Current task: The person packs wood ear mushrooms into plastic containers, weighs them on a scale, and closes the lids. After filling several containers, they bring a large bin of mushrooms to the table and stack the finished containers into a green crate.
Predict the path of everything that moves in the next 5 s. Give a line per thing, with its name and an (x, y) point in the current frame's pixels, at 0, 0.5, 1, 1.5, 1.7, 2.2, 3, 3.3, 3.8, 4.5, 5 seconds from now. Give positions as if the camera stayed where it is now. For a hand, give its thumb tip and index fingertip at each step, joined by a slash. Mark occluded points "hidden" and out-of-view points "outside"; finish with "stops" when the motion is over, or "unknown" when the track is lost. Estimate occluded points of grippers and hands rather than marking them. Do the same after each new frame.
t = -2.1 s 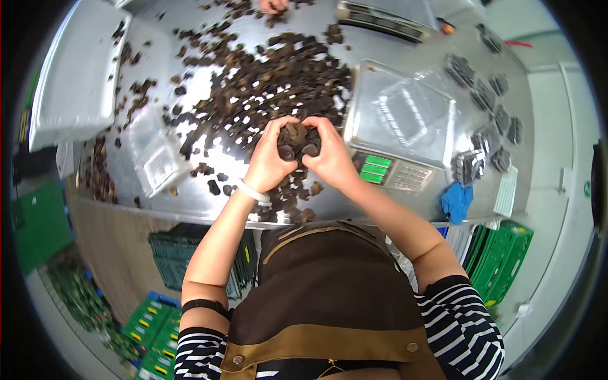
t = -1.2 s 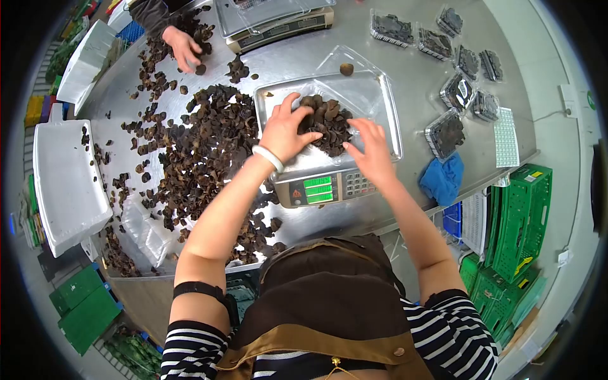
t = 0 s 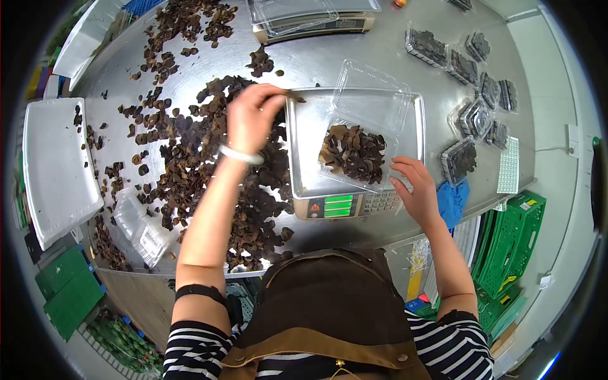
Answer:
clear plastic clamshell container: (357, 147) (357, 147) (357, 147) (357, 147) (357, 147) (352, 148) (429, 105) (457, 97) stops
handful of wood ear mushrooms: (353, 153) (353, 153) (353, 153) (353, 153) (353, 153) (351, 148) (431, 104) (457, 97) stops
left hand: (281, 102)/(281, 94) (257, 89)/(258, 72) (260, 76)/(257, 72) (359, 134)/(358, 117) (288, 86)/(286, 84) (340, 138)/(332, 112) (223, 182)/(210, 164) (162, 242)/(145, 238) (164, 266)/(160, 268) (257, 254)/(254, 235) (223, 193)/(215, 177)
right hand: (393, 183)/(394, 167) (408, 203)/(408, 194) (402, 198)/(400, 190) (402, 208)/(400, 200) (406, 215)/(405, 207) (401, 182)/(391, 179) (443, 159)/(441, 152) (430, 148)/(424, 144) (253, 246)/(250, 240) (320, 183)/(311, 166) (220, 167)/(214, 137)

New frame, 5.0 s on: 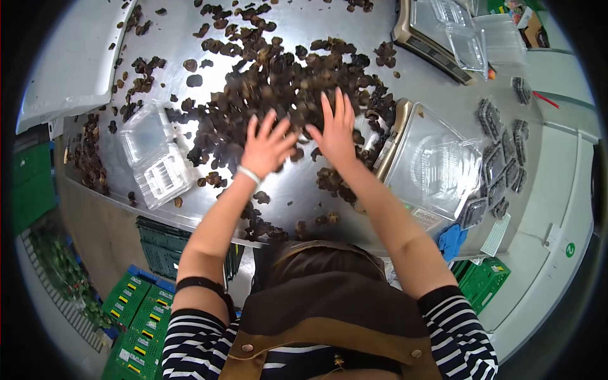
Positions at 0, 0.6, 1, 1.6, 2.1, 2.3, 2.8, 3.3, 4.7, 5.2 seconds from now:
clear plastic clamshell container: (445, 169) (445, 169) (445, 169) (445, 169) (445, 169) (445, 169) (439, 175) (438, 167) stops
handful of wood ear mushrooms: hidden hidden hidden (244, 179) (249, 179) (313, 175) (443, 173) (433, 171) stops
handful of wood ear mushrooms: hidden hidden hidden (292, 167) (341, 187) (438, 184) stops
left hand: (293, 152)/(295, 131) (278, 163)/(281, 152) (239, 140)/(226, 112) (248, 184)/(242, 170) (259, 182)/(254, 173) (325, 181)/(321, 168) (448, 186)/(457, 165) (412, 153)/(426, 142) (382, 75)/(394, 68) (413, 98)/(414, 88)
right hand: (310, 124)/(327, 93) (296, 165)/(285, 145) (298, 155)/(289, 131) (296, 181)/(283, 166) (334, 196)/(334, 179) (429, 184)/(433, 172) (445, 209)/(456, 200) (423, 204)/(430, 191) (435, 226)/(438, 214) (445, 218)/(449, 208)

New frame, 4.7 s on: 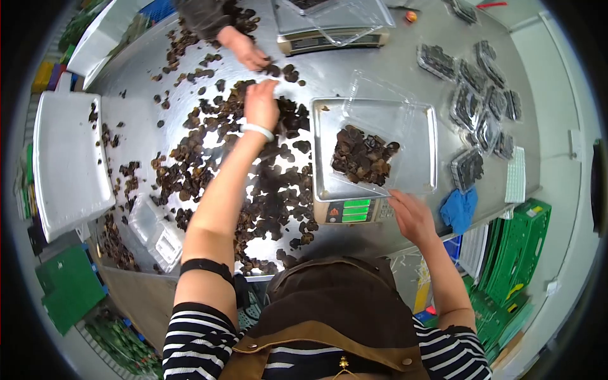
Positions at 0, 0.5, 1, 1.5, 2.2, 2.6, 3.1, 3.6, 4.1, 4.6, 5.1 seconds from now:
clear plastic clamshell container: (368, 150) (368, 149) (368, 149) (368, 149) (367, 156) (367, 158) (476, 151) hidden hidden hidden hidden
clear plastic clamshell container: hidden hidden hidden hidden hidden hidden hidden (170, 246) (211, 214) (378, 133) (378, 141)
stack of clear plastic containers: (157, 233) (157, 233) (157, 233) (157, 233) (157, 233) (157, 233) (157, 233) (153, 234) (155, 249) stops
handful of wood ear mushrooms: (363, 156) (363, 156) (363, 156) (363, 156) (368, 157) (368, 158) (476, 151) hidden hidden hidden hidden
handful of wood ear mushrooms: (363, 160) (363, 160) (363, 160) (363, 160) (372, 162) (370, 162) (476, 151) hidden hidden hidden hidden
left hand: (273, 98)/(279, 85) (291, 104)/(289, 95) (369, 156)/(373, 147) (356, 138)/(356, 125) (333, 160)/(322, 145) (328, 173)/(325, 161) (171, 211)/(157, 200) (176, 255)/(171, 255) (230, 267)/(221, 264) stops
right hand: (398, 211)/(391, 199) (404, 199)/(399, 187) (406, 222)/(403, 212) (394, 214)/(392, 204) (396, 192)/(397, 182) (391, 186)/(391, 178) (455, 169)/(453, 162) (337, 201)/(335, 195) (256, 235)/(235, 228) (365, 167)/(367, 145) (302, 245)/(286, 241)

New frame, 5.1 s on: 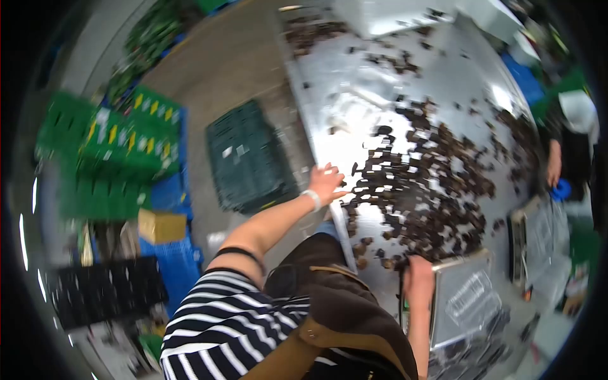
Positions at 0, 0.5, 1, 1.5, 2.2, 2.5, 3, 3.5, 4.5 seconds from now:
stack of clear plastic containers: (361, 109) (361, 90) (338, 83) stops
handful of wood ear mushrooms: hidden hidden (396, 163) (429, 124) (406, 142) (395, 158) (390, 159) (414, 174) (474, 304)
left hand: (342, 190)/(341, 175) (359, 124)/(357, 116) (384, 162)/(399, 135) (422, 120)/(434, 101) (388, 137)/(409, 113) (383, 158)/(402, 145) (368, 165)/(397, 139) (407, 184)/(424, 166) (476, 293)/(489, 290)
right hand: (410, 272)/(414, 259) (388, 242)/(393, 232) (397, 180)/(417, 164) (434, 136)/(444, 121) (412, 166)/(428, 142) (400, 167)/(407, 151) (395, 176)/(409, 152) (410, 181)/(429, 168) (453, 324)/(464, 326)

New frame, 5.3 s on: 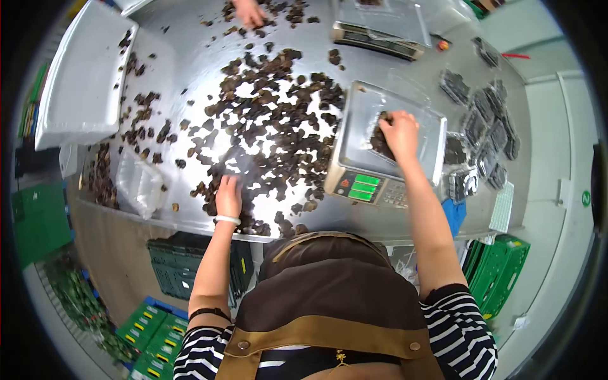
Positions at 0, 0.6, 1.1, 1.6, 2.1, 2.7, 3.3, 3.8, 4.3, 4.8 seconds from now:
left hand: (238, 185)/(236, 178) (249, 153)/(254, 163) (280, 161)/(277, 158) (254, 141)/(253, 137) (249, 137)/(248, 134) (376, 125)/(375, 120) (420, 134)/(424, 130) (312, 119)/(315, 115) (394, 140)/(397, 124) (377, 84)/(372, 88)
right hand: (387, 121)/(391, 118) (316, 167)/(320, 161) (296, 133)/(299, 129) (275, 123)/(267, 115) (261, 119)/(251, 114) (405, 147)/(410, 132) (419, 165)/(426, 152) (428, 196)/(429, 190) (416, 187)/(416, 181) (425, 191)/(425, 186)

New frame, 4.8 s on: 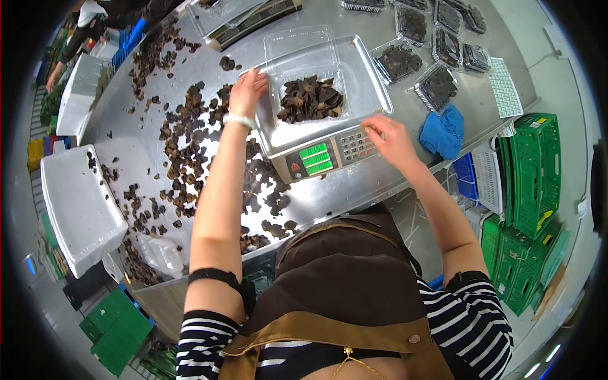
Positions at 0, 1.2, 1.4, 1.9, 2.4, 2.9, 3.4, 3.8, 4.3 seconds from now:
left hand: (247, 68)/(256, 69) (230, 170)/(228, 161) (225, 229)/(227, 225) (310, 314)/(312, 312) (307, 318)/(307, 317) (273, 318)/(272, 317) (208, 311)/(208, 309) (132, 287)/(127, 286) (135, 285)/(133, 280)
right hand: (370, 129)/(365, 123) (413, 53)/(401, 46) (304, 113)/(301, 109) (289, 283)/(283, 285) (265, 306)/(264, 304) (200, 277)/(189, 278) (188, 254)/(187, 250) (153, 281)/(151, 279) (140, 292)/(138, 283)

